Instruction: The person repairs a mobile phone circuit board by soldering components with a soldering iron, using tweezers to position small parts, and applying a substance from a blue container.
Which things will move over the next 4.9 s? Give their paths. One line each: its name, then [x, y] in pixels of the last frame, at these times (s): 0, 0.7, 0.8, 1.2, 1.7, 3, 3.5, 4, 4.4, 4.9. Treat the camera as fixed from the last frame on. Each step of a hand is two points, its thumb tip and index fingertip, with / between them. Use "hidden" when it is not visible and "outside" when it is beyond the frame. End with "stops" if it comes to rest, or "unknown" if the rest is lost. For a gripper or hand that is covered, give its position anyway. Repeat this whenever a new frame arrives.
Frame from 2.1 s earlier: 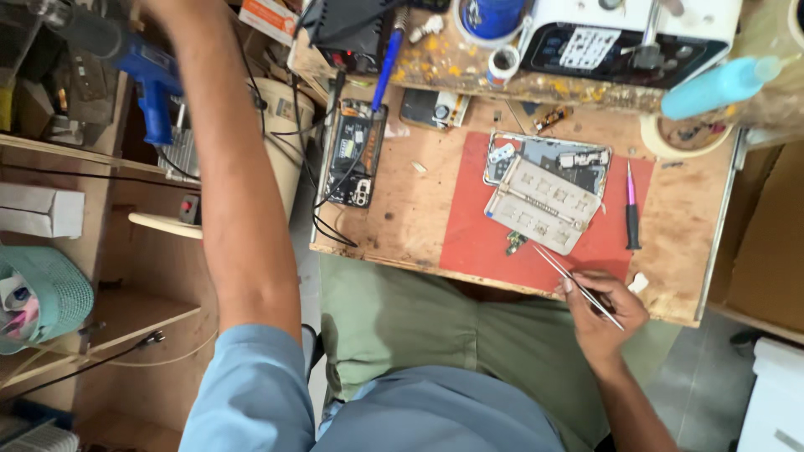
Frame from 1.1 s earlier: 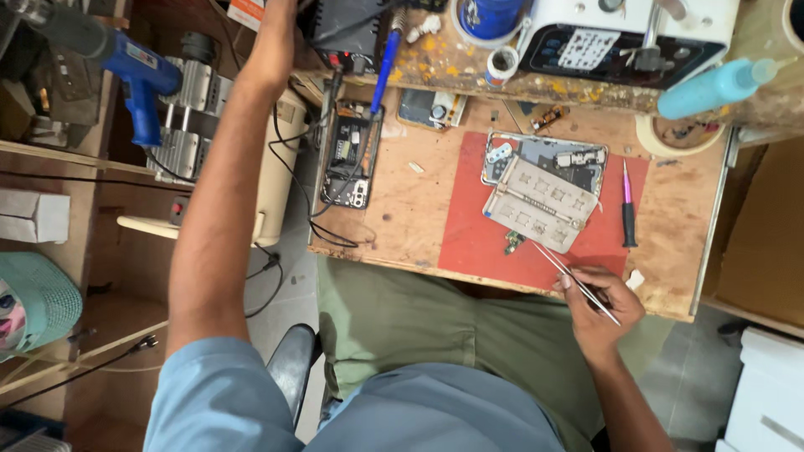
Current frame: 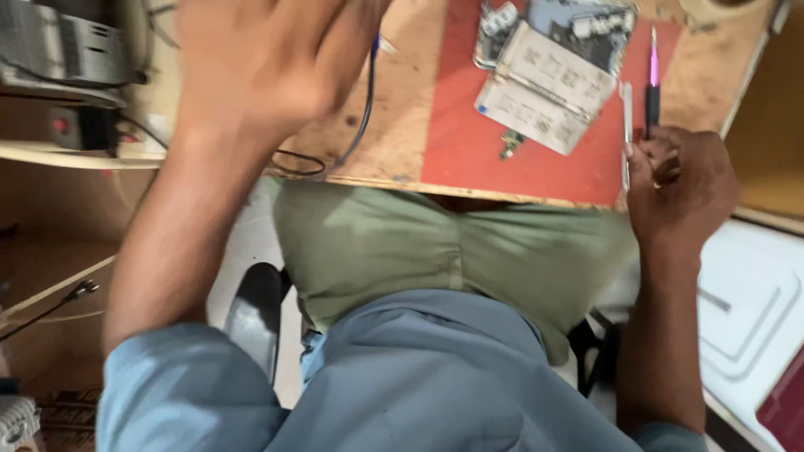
blue soldering iron: [374, 40] [630, 215] [643, 212] [611, 194] [595, 196] [589, 197] [588, 197] [587, 197] [589, 198] [615, 195]
metal tweezers: [627, 132] [652, 121] stops
left hand: [349, 12]/[345, 30] [544, 290]/[572, 258] [526, 280]/[530, 247] [460, 266]/[470, 244] [337, 320]/[347, 312] [341, 315]/[349, 304] stops
right hand: [628, 154]/[654, 145] [611, 228]/[640, 234] [636, 224]/[657, 219] [609, 199]/[619, 193] [590, 204]/[604, 193] [586, 209]/[600, 200] [583, 206]/[600, 197] [585, 206]/[600, 197] [584, 206]/[600, 196] [614, 211]/[624, 199]

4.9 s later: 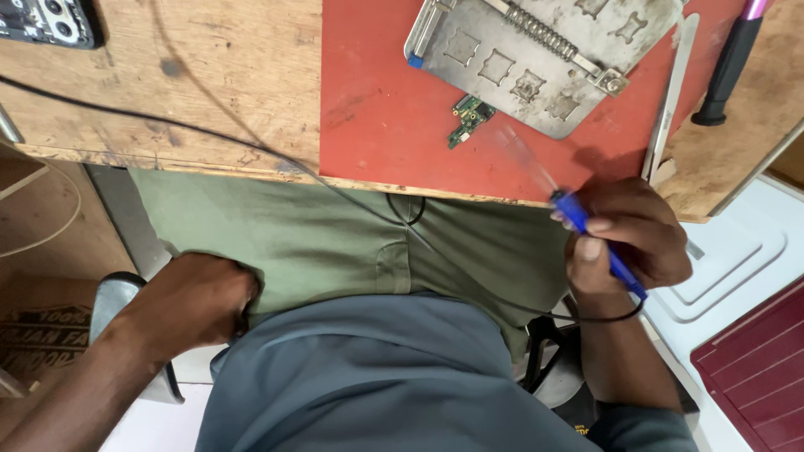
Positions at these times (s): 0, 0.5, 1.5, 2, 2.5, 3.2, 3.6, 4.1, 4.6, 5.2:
blue soldering iron: [582, 223] [548, 227] [544, 223] [543, 219] [544, 221] [546, 220] stops
right hand: [576, 241]/[595, 220] [542, 216]/[562, 208] [535, 209]/[556, 208] [536, 211]/[554, 208] [536, 211]/[555, 205] [538, 210]/[557, 199] [538, 210]/[555, 198] [537, 212]/[558, 196] [535, 213]/[553, 201] [545, 213]/[564, 202]

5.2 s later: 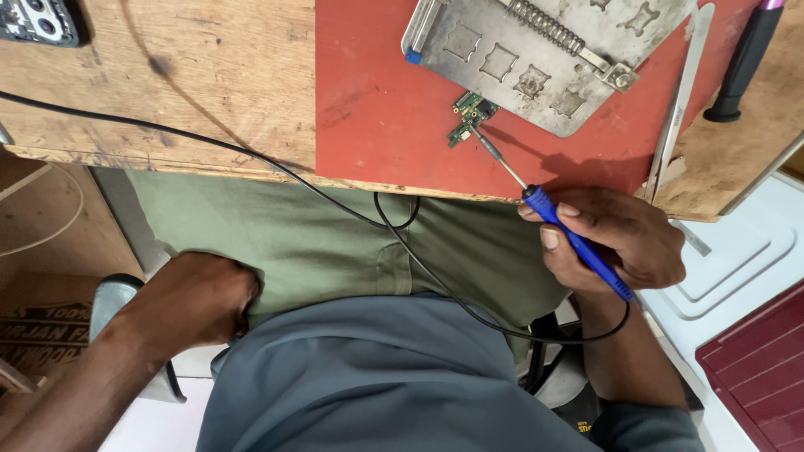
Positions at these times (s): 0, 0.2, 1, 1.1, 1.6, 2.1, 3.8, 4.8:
blue soldering iron: [555, 221] [555, 221] [556, 221] [554, 221] [579, 236] [774, 163] outside outside
metal tweezers: [681, 102] [681, 102] [681, 102] [681, 102] [681, 102] [697, 78] outside hidden
left hand: [225, 320]/[237, 304] [226, 321]/[237, 304] [224, 320]/[237, 302] [225, 319]/[237, 302] [229, 315]/[237, 299] [229, 292]/[240, 281] unknown
right hand: [549, 213]/[569, 201] [547, 216]/[565, 201] [548, 213]/[567, 201] [549, 214]/[567, 201] [572, 245]/[601, 219] [654, 134]/[698, 133] outside unknown

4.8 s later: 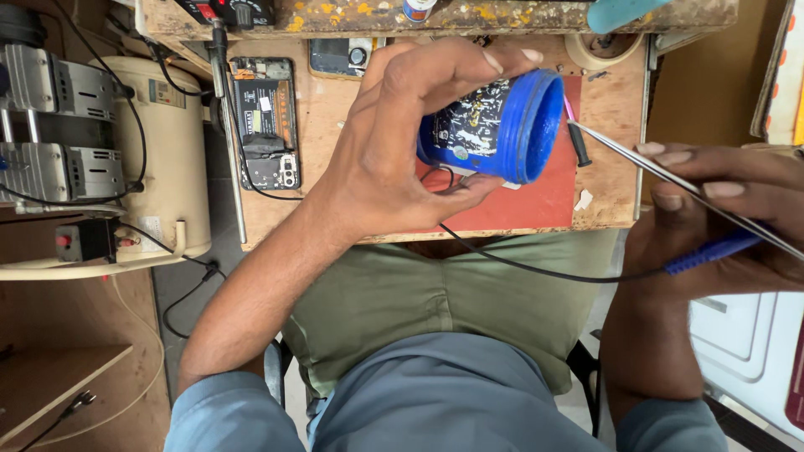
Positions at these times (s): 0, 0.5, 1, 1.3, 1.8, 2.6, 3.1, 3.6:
blue soldering iron: [744, 239] [758, 263] [689, 216] [586, 202] [575, 205] [576, 204] [582, 205] [610, 245]
metal tweezers: [688, 188] [697, 246] [628, 225] [544, 221] [528, 224] [526, 223] [533, 222] [529, 238]
right hand: [677, 179]/[728, 192] [676, 226]/[718, 244] [605, 216]/[637, 221] [526, 213]/[545, 214] [510, 218]/[525, 220] [510, 216]/[524, 218] [516, 215]/[531, 217] [516, 229]/[534, 234]

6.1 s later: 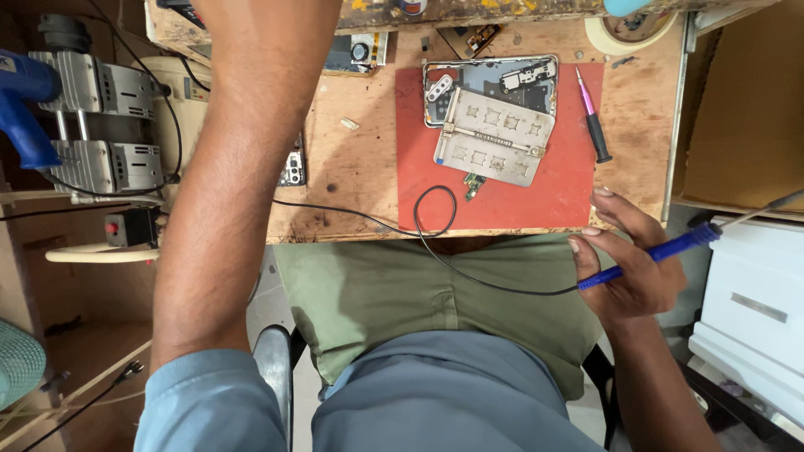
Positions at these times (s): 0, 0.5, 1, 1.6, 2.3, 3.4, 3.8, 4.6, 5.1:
blue soldering iron: [672, 247] [665, 261] [554, 235] [546, 235] stops
right hand: [569, 225]/[591, 226] [645, 326]/[655, 244] [545, 240]/[561, 228] [534, 231]/[547, 227] stops

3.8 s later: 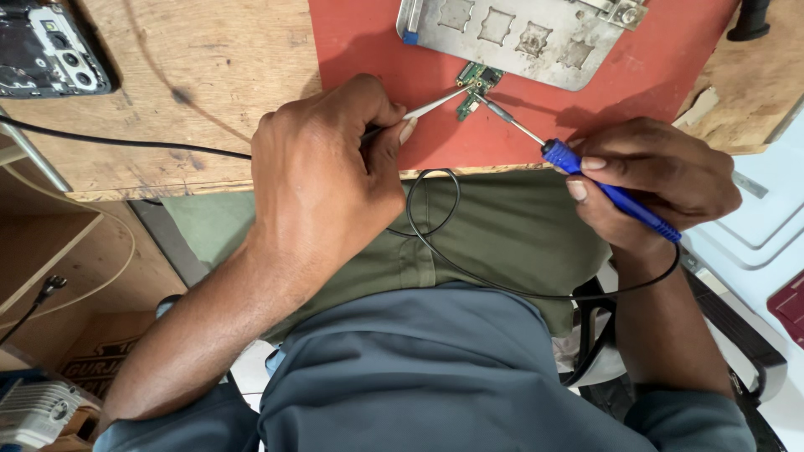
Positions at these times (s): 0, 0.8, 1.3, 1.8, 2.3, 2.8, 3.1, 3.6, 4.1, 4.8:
blue soldering iron: [587, 175] [592, 177] [592, 173] [593, 174] [590, 174] [588, 175] [590, 173] [590, 174] [607, 174] [597, 175]
right hand: [568, 164]/[593, 159] [571, 169]/[592, 162] [572, 165]/[593, 159] [571, 165]/[594, 162] [574, 168]/[592, 158] [571, 166]/[592, 159] [571, 167]/[591, 161] [573, 165]/[593, 160] [585, 163]/[608, 157] [577, 171]/[597, 161]

